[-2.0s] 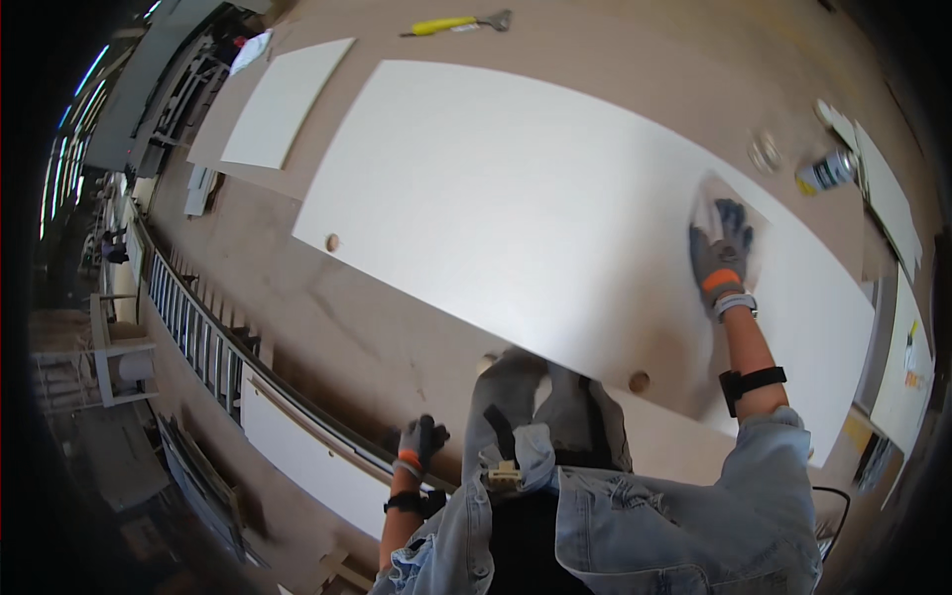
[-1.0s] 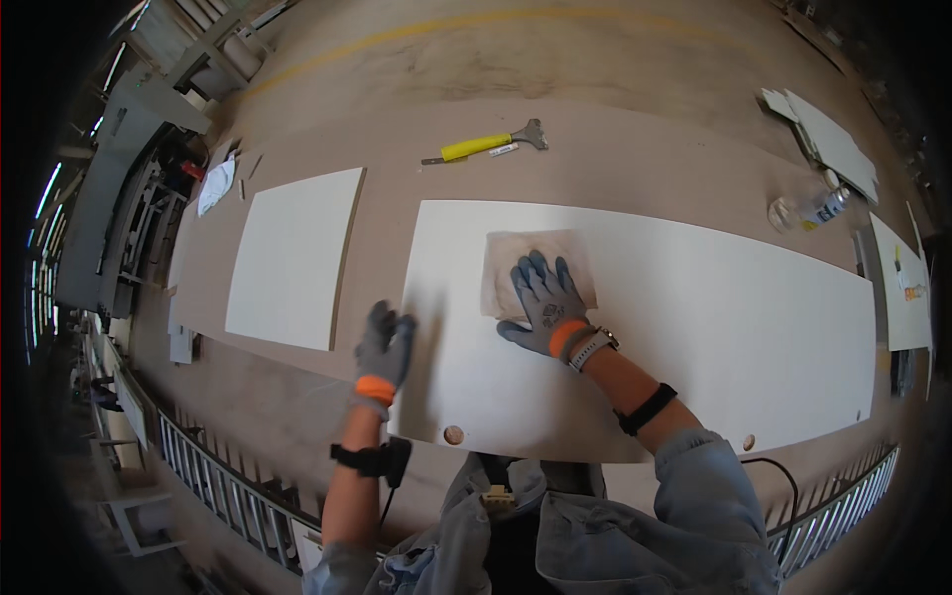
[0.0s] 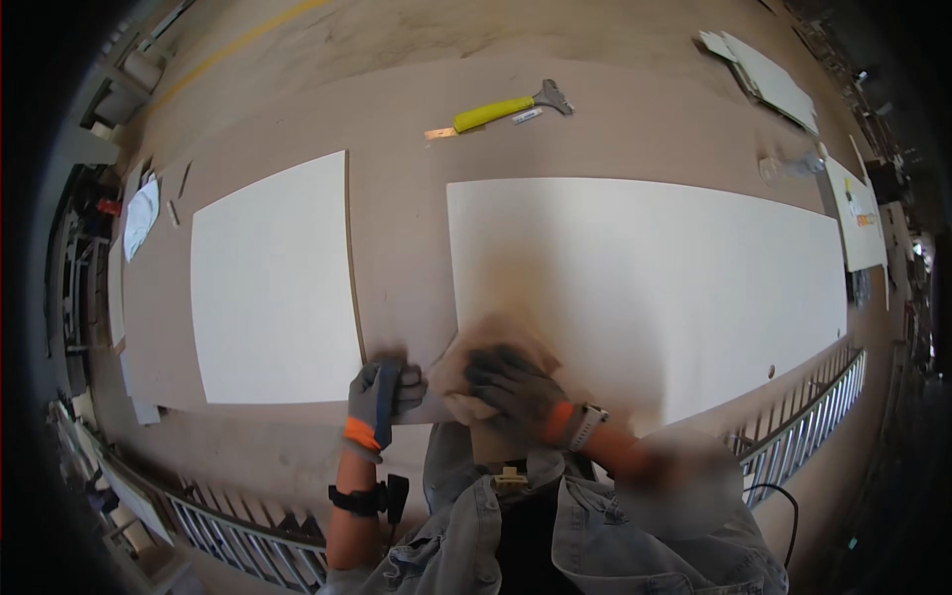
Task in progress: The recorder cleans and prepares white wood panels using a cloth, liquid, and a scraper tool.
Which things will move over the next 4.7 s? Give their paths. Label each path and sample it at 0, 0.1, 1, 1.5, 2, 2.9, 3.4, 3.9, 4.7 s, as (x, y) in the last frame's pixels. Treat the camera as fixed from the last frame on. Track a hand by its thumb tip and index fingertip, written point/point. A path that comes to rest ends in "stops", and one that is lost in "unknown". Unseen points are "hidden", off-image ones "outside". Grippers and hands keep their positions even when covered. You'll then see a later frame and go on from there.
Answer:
stained beige cloth: (491, 372) (533, 340) (596, 305) stops
flat metal blade: (440, 132) (440, 132) (430, 130) (422, 261) (451, 286) (548, 368) (601, 347) (668, 349) (668, 300)
small wax filler stick: (527, 116) (527, 116) (527, 116) (527, 116) (527, 116) (527, 116) (527, 116) (527, 115) (411, 270)
left hand: (390, 361)/(401, 359) (388, 343)/(397, 339) (413, 136)/(413, 125) (426, 295)/(412, 266) (433, 421)/(441, 408) (495, 401)/(512, 389) (524, 383)/(539, 371) (541, 154)/(527, 129) (404, 248)/(421, 261)
right hand: (490, 415)/(474, 382) (526, 385)/(524, 348) (695, 369)/(701, 352) (655, 337)/(659, 311) (556, 374)/(560, 339) (550, 375)/(532, 350) (581, 353)/(557, 330) (648, 356)/(627, 341) (659, 303)/(637, 299)

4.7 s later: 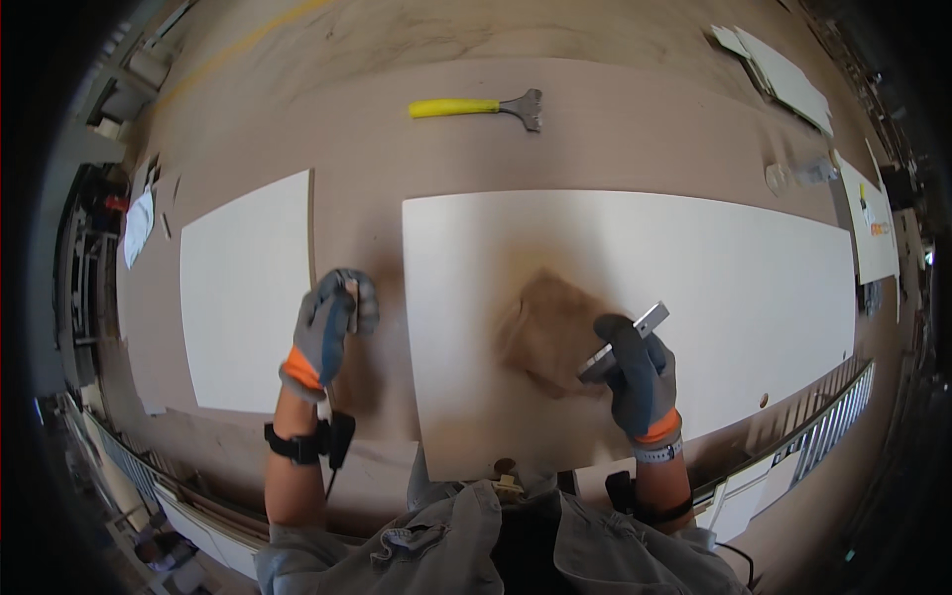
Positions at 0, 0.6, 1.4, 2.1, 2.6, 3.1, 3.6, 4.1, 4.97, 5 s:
flat metal blade: (625, 341) (434, 481) (456, 205) (431, 168) (435, 170) (436, 169) (440, 167) (547, 123) (711, 508) (710, 509)
small wax filler stick: (353, 302) (333, 452) (351, 363) (417, 368) (419, 370) (416, 369) (420, 368) (421, 357) (561, 470) (574, 471)
left hand: (347, 278)/(367, 290) (350, 439)/(337, 424) (366, 371)/(365, 357) (437, 364)/(421, 358) (438, 370)/(421, 360) (439, 368)/(421, 356) (440, 367)/(423, 359) (441, 358)/(426, 344) (560, 470)/(559, 454) (572, 471)/(572, 454)
right hand: (620, 340)/(598, 332) (395, 468)/(373, 438) (430, 232)/(441, 215) (421, 169)/(434, 178) (424, 174)/(434, 180) (424, 171)/(436, 179) (431, 172)/(438, 176) (546, 125)/(529, 129) (713, 502)/(707, 493) (712, 503)/(706, 495)

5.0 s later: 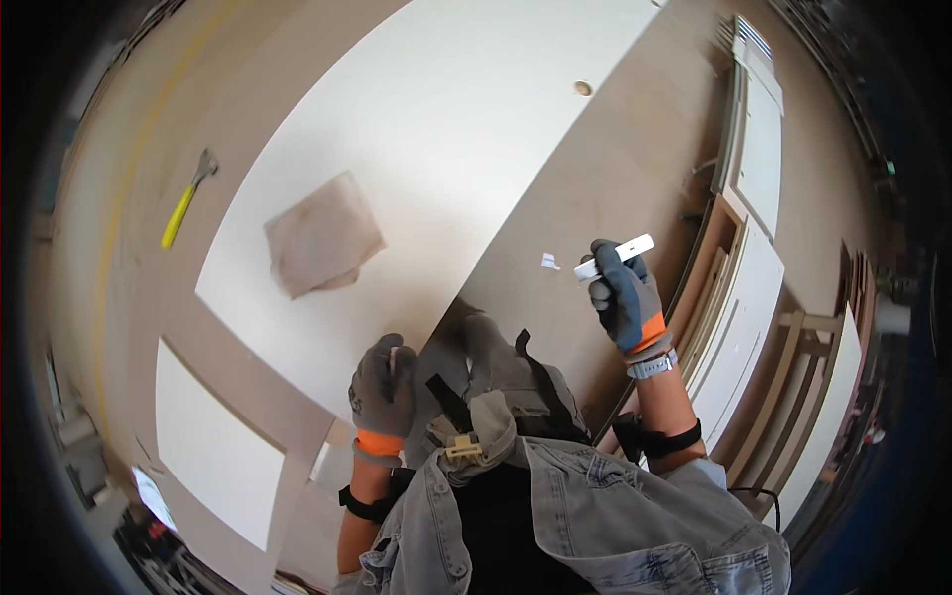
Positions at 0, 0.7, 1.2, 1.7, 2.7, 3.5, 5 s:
flat metal blade: (614, 257) (626, 233) (648, 170) (627, 170) (578, 192) (576, 192) (570, 189)
small wax filler stick: (393, 357) (509, 225) (556, 167) (559, 152) hidden (507, 178) (502, 183)
left hand: (400, 358)/(394, 345) (506, 231)/(512, 212) (559, 177)/(555, 145) (574, 166)/(557, 136) (514, 200)/(502, 172) (513, 189)/(505, 166) (510, 191)/(502, 172)
right hand: (605, 251)/(593, 250) (620, 219)/(604, 234) (622, 175)/(610, 148) (600, 166)/(601, 137) (570, 185)/(556, 190) (566, 189)/(555, 193) (558, 183)/(552, 190)

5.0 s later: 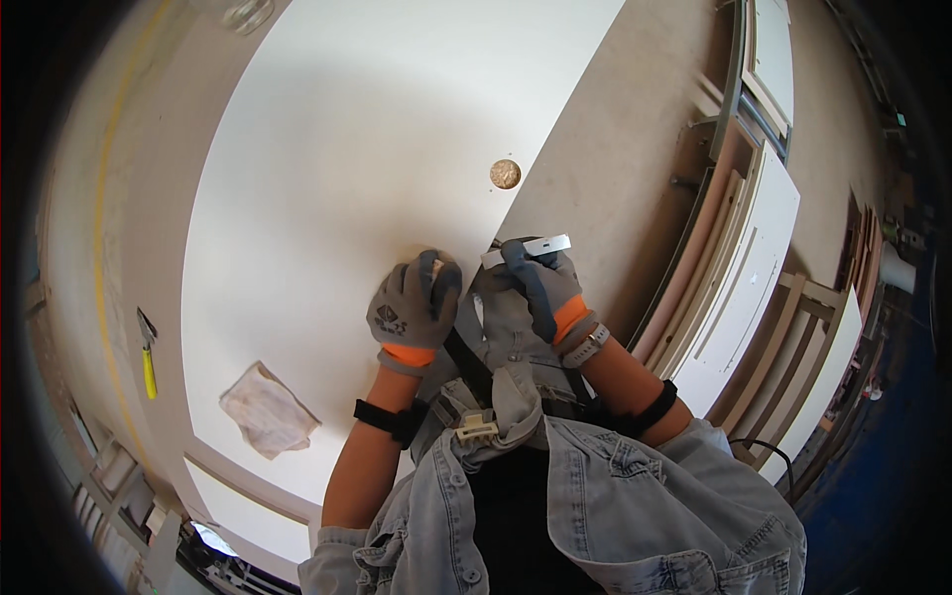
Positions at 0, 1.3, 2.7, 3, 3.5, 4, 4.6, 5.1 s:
flat metal blade: (527, 250) (710, 173) outside outside outside outside outside outside
small wax filler stick: (436, 269) (486, 182) outside outside outside outside outside outside
left hand: (448, 277)/(432, 254) (494, 181)/(490, 179) outside outside outside outside outside outside
right hand: (508, 248)/(503, 249) (698, 163)/(690, 153) outside outside outside outside outside outside

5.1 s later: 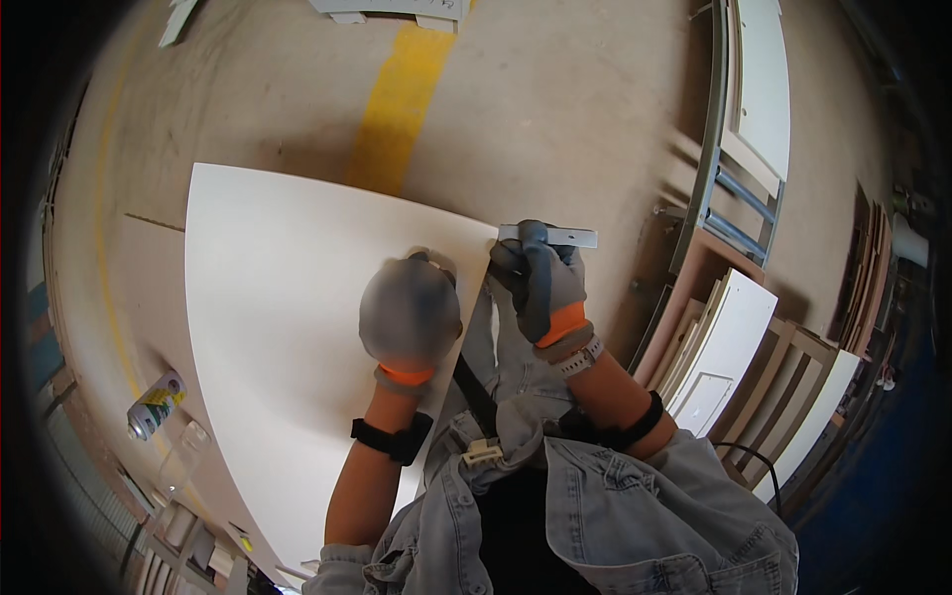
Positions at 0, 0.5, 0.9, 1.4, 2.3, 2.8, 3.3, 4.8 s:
stained beige cloth: (318, 564) (318, 564) (318, 564) (318, 564) (318, 564) (318, 564) (318, 564) (260, 457)
flat metal blade: (547, 235) (484, 195) (410, 154) (330, 436) (316, 530) (308, 564) hidden (265, 558)
small wax filler stick: (400, 406) (390, 493) (388, 537) (336, 587) (306, 561) (295, 593) (263, 549) (266, 556)
left hand: (443, 297)/(423, 256) (448, 248)/(428, 226) (398, 484)/(388, 481) (348, 549)/(347, 540) (307, 538)/(305, 523) (299, 572)/(300, 563) (265, 534)/(261, 534) (362, 551)/(343, 558)
right hand: (534, 226)/(519, 230) (599, 165)/(607, 190) (387, 196)/(373, 170) (330, 444)/(326, 436) (337, 534)/(329, 526) (337, 521)/(314, 510) (340, 525)/(315, 518) (282, 457)/(255, 436)

